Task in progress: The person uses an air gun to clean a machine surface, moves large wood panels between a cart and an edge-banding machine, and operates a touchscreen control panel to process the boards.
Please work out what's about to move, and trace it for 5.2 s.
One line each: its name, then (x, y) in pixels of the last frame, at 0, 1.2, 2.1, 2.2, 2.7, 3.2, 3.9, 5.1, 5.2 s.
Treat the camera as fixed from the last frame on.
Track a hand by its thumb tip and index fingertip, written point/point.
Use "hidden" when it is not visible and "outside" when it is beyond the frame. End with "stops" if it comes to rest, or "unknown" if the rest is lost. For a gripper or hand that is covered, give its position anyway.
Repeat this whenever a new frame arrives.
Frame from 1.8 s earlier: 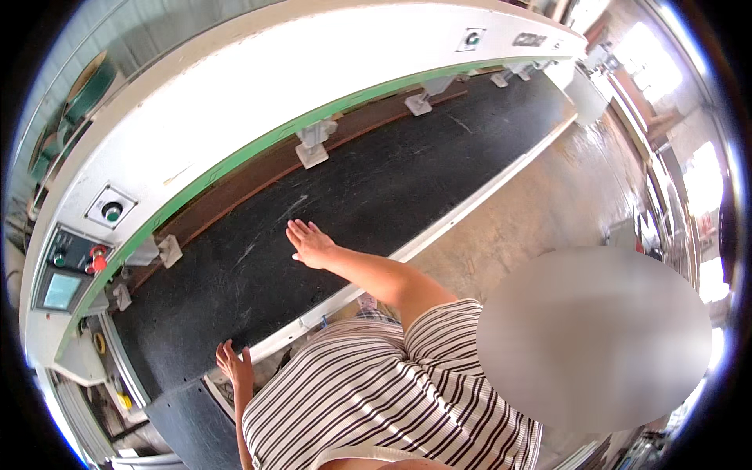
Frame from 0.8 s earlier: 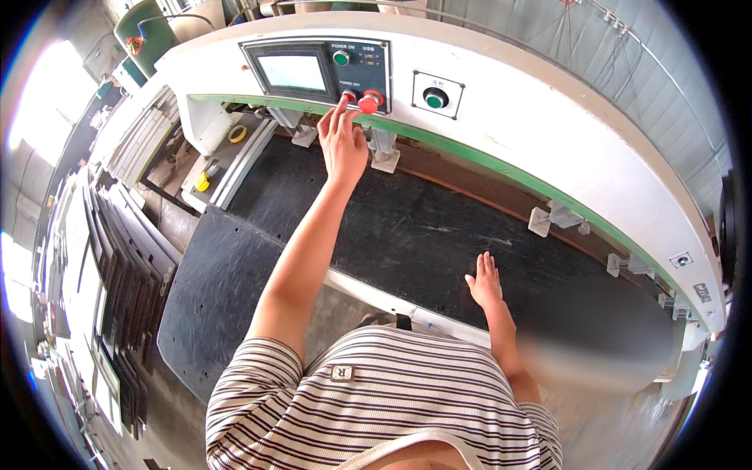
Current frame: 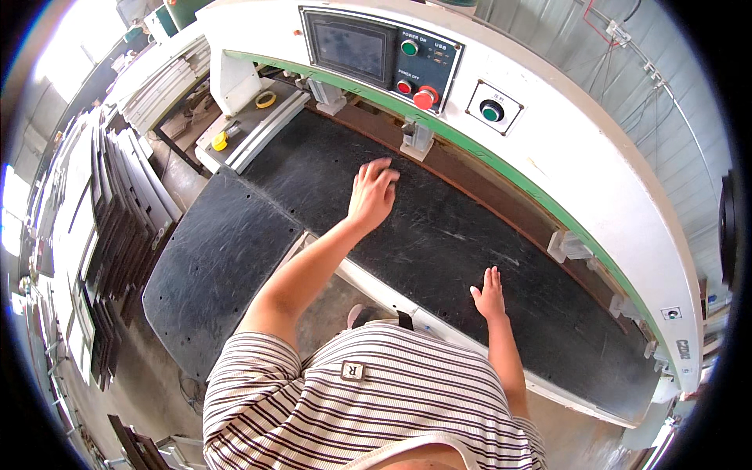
left hand: (387, 188)/(393, 177) (292, 240)/(284, 226) (291, 240)/(283, 225) (291, 240)/(283, 226) (290, 242)/(282, 227) (287, 239)/(281, 225) (281, 230)/(275, 217) (411, 328)/(410, 307) (405, 332)/(405, 310)
right hand: (473, 288)/(489, 269) (371, 82)/(377, 73) (419, 51)/(418, 44) (419, 51)/(418, 44) (420, 50)/(416, 43) (377, 142)/(382, 129) (467, 275)/(471, 275) (624, 309)/(629, 308) (622, 308)/(629, 306)

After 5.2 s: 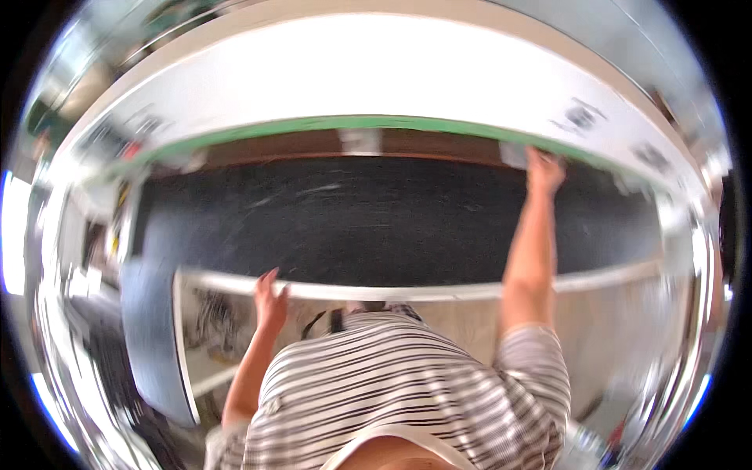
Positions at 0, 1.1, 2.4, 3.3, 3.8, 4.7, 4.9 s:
left hand: (288, 290)/(277, 270) (365, 286)/(354, 265) (341, 297)/(336, 283) (350, 307)/(344, 293) (386, 257)/(381, 243) (338, 152)/(305, 142) (328, 151)/(300, 143)
right hand: (540, 155)/(552, 150) (629, 183)/(639, 192) (540, 192)/(544, 160) (499, 173)/(500, 143) (525, 156)/(523, 145) (554, 158)/(556, 153) (565, 158)/(565, 154)

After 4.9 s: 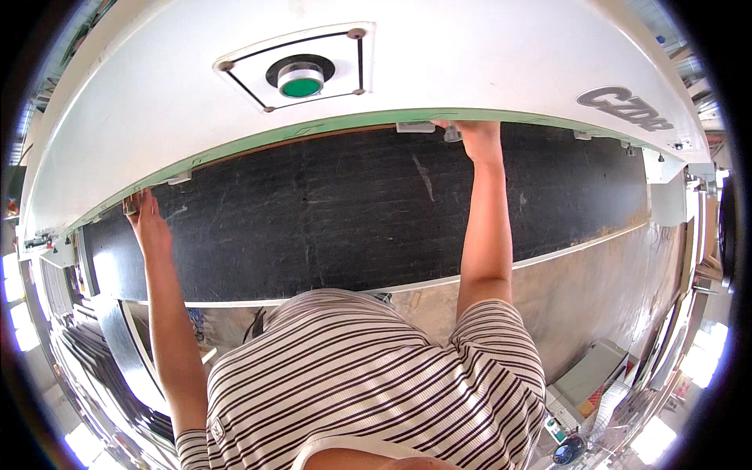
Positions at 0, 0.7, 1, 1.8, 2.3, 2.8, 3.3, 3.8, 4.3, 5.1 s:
left hand: (144, 192)/(129, 189) (170, 176)/(143, 176) (190, 174)/(164, 164) (211, 348)/(203, 342) (168, 348)/(160, 347) (138, 328)/(130, 329) (128, 324)/(122, 324) unknown
right hand: (441, 105)/(446, 98) (501, 175)/(499, 168) (367, 189)/(366, 187) (172, 303)/(173, 296) (74, 270)/(63, 256) (61, 242)/(49, 226) (59, 245)/(47, 230) (54, 240)/(41, 226) (59, 247)/(46, 232) (64, 251)/(50, 237)

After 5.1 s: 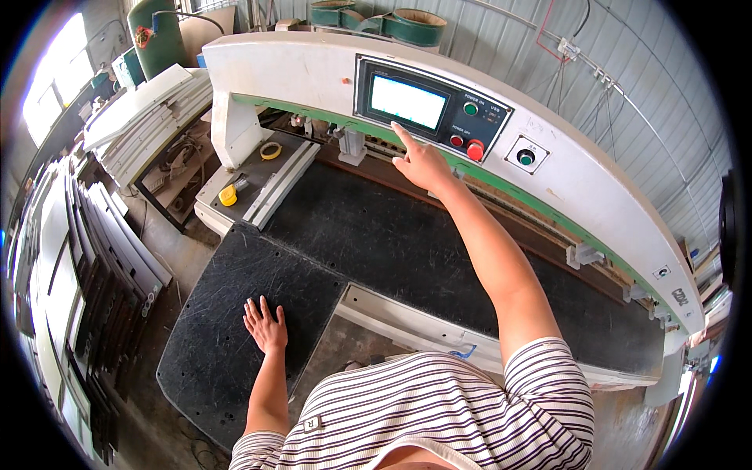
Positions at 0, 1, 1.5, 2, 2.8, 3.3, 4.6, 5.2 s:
right hand: (397, 162)/(397, 125) (395, 168)/(399, 127) (396, 170)/(403, 130) (415, 175)/(424, 139) (415, 183)/(421, 146) (418, 185)/(424, 148) (457, 152)/(459, 145) (465, 154)/(468, 148)

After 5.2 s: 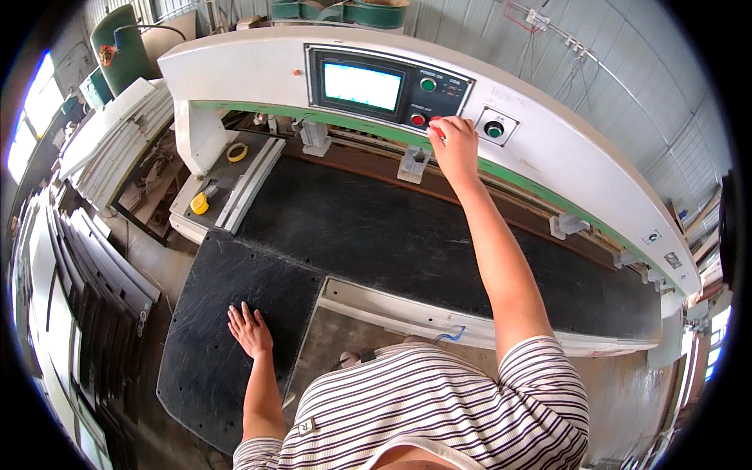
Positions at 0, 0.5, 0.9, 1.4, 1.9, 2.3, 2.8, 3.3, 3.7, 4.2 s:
left hand: (255, 312)/(240, 304) (255, 311)/(242, 304) (255, 312)/(242, 303) (256, 311)/(243, 302) (256, 312)/(242, 303) (258, 311)/(241, 301) (296, 304)/(249, 298) stops
right hand: (430, 133)/(433, 126) (420, 125)/(422, 117) (422, 115)/(420, 115) (409, 228)/(408, 211) (436, 290)/(448, 261) (434, 294)/(445, 260) (433, 294)/(444, 260) (434, 268)/(441, 257) (423, 127)/(424, 116) (421, 119)/(420, 118)

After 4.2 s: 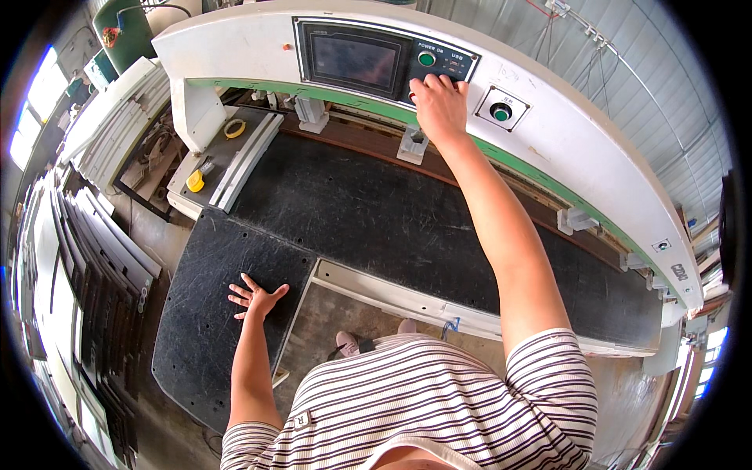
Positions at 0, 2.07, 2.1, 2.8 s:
right hand: (419, 96)/(418, 95) (456, 185)/(462, 176) (454, 158)/(460, 149) (423, 58)/(427, 46)

